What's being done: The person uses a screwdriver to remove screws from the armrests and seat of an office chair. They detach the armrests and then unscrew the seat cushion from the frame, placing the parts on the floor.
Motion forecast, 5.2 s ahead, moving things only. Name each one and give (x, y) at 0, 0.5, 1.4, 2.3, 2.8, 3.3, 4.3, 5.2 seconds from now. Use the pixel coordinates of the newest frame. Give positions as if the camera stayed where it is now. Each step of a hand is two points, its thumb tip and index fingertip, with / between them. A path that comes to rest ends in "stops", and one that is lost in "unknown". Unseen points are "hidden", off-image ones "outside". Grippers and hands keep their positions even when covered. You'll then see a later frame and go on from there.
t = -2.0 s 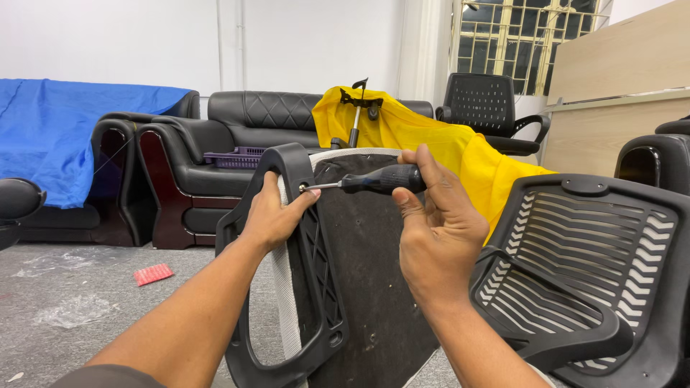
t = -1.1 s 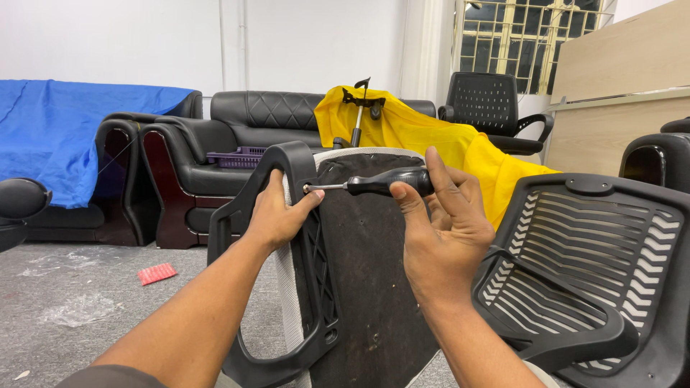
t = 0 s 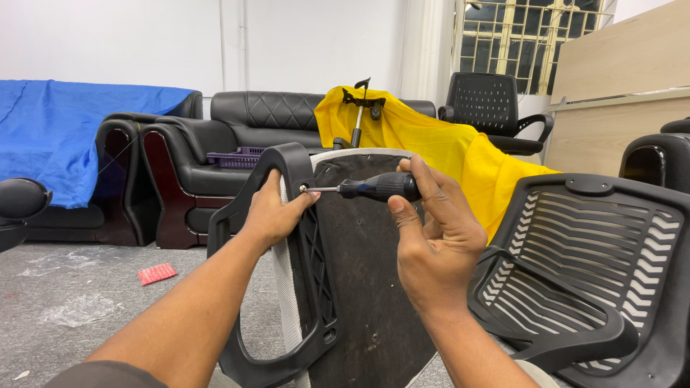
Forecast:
right hand: (389, 199)/(410, 158) (394, 197)/(413, 157) (386, 196)/(411, 155) (379, 206)/(405, 164) (378, 203)/(400, 159) (384, 198)/(403, 155) (373, 195)/(390, 153) (377, 196)/(402, 153)

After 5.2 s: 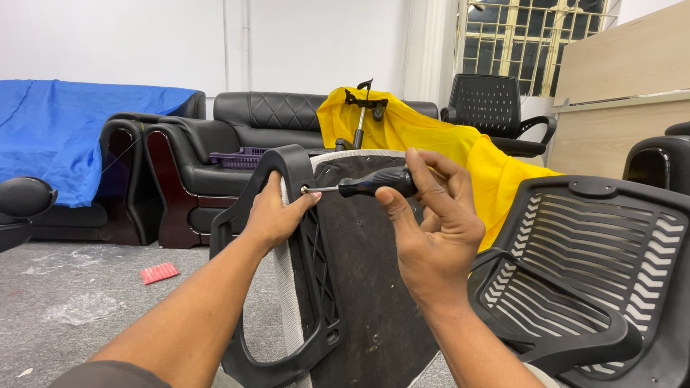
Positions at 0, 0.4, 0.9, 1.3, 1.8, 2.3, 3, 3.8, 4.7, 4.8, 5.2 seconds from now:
right hand: (381, 197)/(407, 155) (387, 195)/(408, 153) (388, 202)/(408, 163) (385, 198)/(412, 162) (380, 202)/(408, 164) (382, 207)/(403, 170) (379, 206)/(403, 167) (375, 208)/(393, 169) (369, 211)/(389, 168) (380, 212)/(395, 171) (376, 209)/(402, 168)

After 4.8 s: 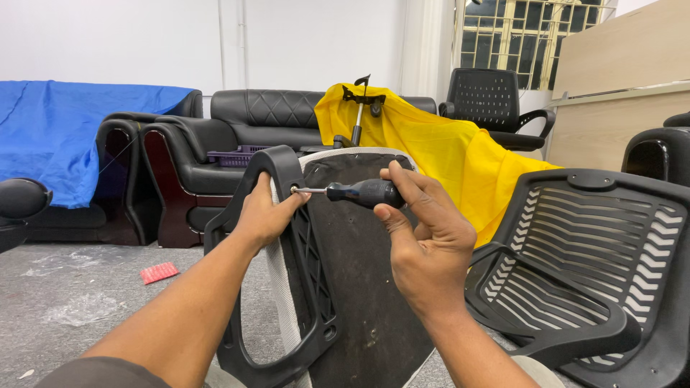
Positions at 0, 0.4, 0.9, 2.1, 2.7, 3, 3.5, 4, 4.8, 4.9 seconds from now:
black-handled screwdriver: (350, 193) (354, 193) (354, 193) (349, 208) (353, 192) (355, 191) (358, 194) stops
right hand: (375, 209)/(390, 167) (372, 206)/(397, 164) (375, 207)/(397, 167) (366, 207)/(376, 217) (359, 193)/(373, 178) (360, 195)/(376, 180) (376, 184)/(393, 172) (373, 207)/(374, 184) (372, 193)/(396, 174) (372, 207)/(392, 187)

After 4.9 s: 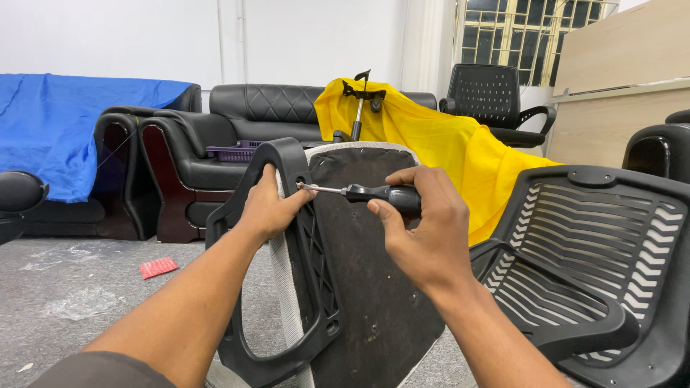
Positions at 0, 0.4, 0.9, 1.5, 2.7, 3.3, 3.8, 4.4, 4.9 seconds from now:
black-handled screwdriver: (361, 194) (358, 199) (360, 202) (378, 217) (374, 157) (375, 154) (385, 158) (400, 169) (405, 200)
black plastic armrest: (308, 259) (308, 259) (308, 258) (312, 259) (341, 257) (347, 259) (343, 257) (339, 257) (327, 256)
grey seat cushion with black underside: (364, 264) (364, 264) (364, 265) (364, 263) (387, 260) (392, 261) (394, 258) (386, 257) (380, 262)
small metal screw: (300, 184) (300, 185) (299, 185) (304, 185) hidden hidden (356, 183) (364, 184) (372, 212)
left hand: (313, 193)/(282, 169) (313, 193)/(283, 167) (313, 194)/(281, 168) (319, 195)/(281, 170) (358, 202)/(324, 155) (360, 203)/(334, 159) (361, 202)/(334, 155) (355, 203)/(326, 155) (344, 203)/(313, 153)
right hand: (373, 202)/(393, 182) (379, 216)/(376, 200) (390, 222)/(389, 199) (396, 247)/(396, 222) (354, 189)/(359, 188) (354, 182)/(360, 185) (357, 182)/(360, 190) (363, 188)/(365, 191) (364, 222)/(371, 211)

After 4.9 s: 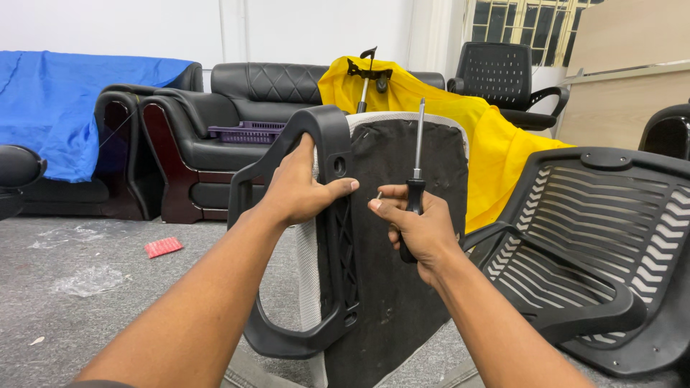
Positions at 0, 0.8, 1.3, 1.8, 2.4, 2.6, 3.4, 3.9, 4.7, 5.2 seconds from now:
black-handled screwdriver: (415, 183) (406, 233) (407, 257) (402, 264) (408, 282) (415, 291) (535, 293) (596, 328) outside outside
black plastic armrest: (334, 239) (322, 253) (306, 257) (302, 253) (278, 240) (277, 242) (267, 236) (266, 236) (261, 232) (260, 230)
grey seat cushion with black underside: (388, 246) (371, 245) (360, 244) (355, 250) (336, 260) (331, 262) (333, 256) (330, 256) stops
small metal screw: (379, 196) (378, 247) hidden hidden (377, 293) (383, 300) hidden hidden hidden hidden
left hand: (352, 186)/(320, 134) (330, 193)/(299, 148) (315, 205)/(292, 165) (321, 244)/(256, 194) (301, 254)/(266, 243) (297, 250)/(262, 242) (287, 249)/(258, 241) (280, 248)/(254, 241) (278, 243)/(253, 240) (278, 243)/(253, 239)
right hand: (372, 205)/(380, 195) (371, 254)/(380, 249) (376, 271)/(383, 277) (374, 277)/(380, 281) (380, 292)/(385, 295) (389, 300)/(390, 303) (493, 297)/(496, 302) (558, 341)/(559, 340) outside outside

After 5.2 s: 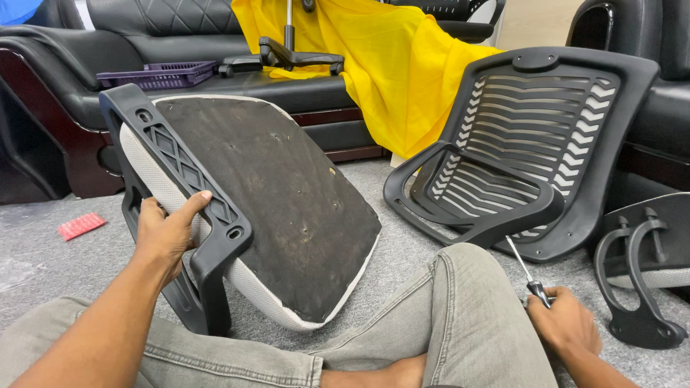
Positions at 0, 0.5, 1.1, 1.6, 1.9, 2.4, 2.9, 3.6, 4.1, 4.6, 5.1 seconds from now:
black-handled screwdriver: (536, 288) (558, 309) (552, 308) (540, 307) stops
black plastic armrest: (183, 185) (184, 184) (189, 186) (193, 189) (197, 186) (192, 190) (192, 192) (176, 195) (204, 189) (208, 191) (199, 194)
grey seat cushion with black underside: (265, 200) (266, 199) (270, 203) (270, 205) (271, 204) (270, 199) (279, 210) (279, 218) (329, 236) (311, 236) (306, 245)
left hand: (205, 195)/(179, 197) (206, 194)/(178, 195) (210, 195)/(186, 194) (212, 194)/(188, 194) (215, 196)/(192, 196) (216, 201)/(188, 201) (209, 199)/(188, 202) (201, 197)/(192, 203) (232, 197)/(231, 199) (231, 196)/(232, 212) (253, 221)/(218, 214)
right hand: (532, 302)/(547, 298) (557, 323)/(570, 319) (482, 232)/(485, 218) (335, 221)/(339, 210) (274, 223)/(283, 215) (238, 235)/(247, 221) (322, 260)/(354, 263) (349, 251)/(349, 259) (354, 266)/(361, 274) (329, 273)/(331, 290) (319, 309)/(321, 321)

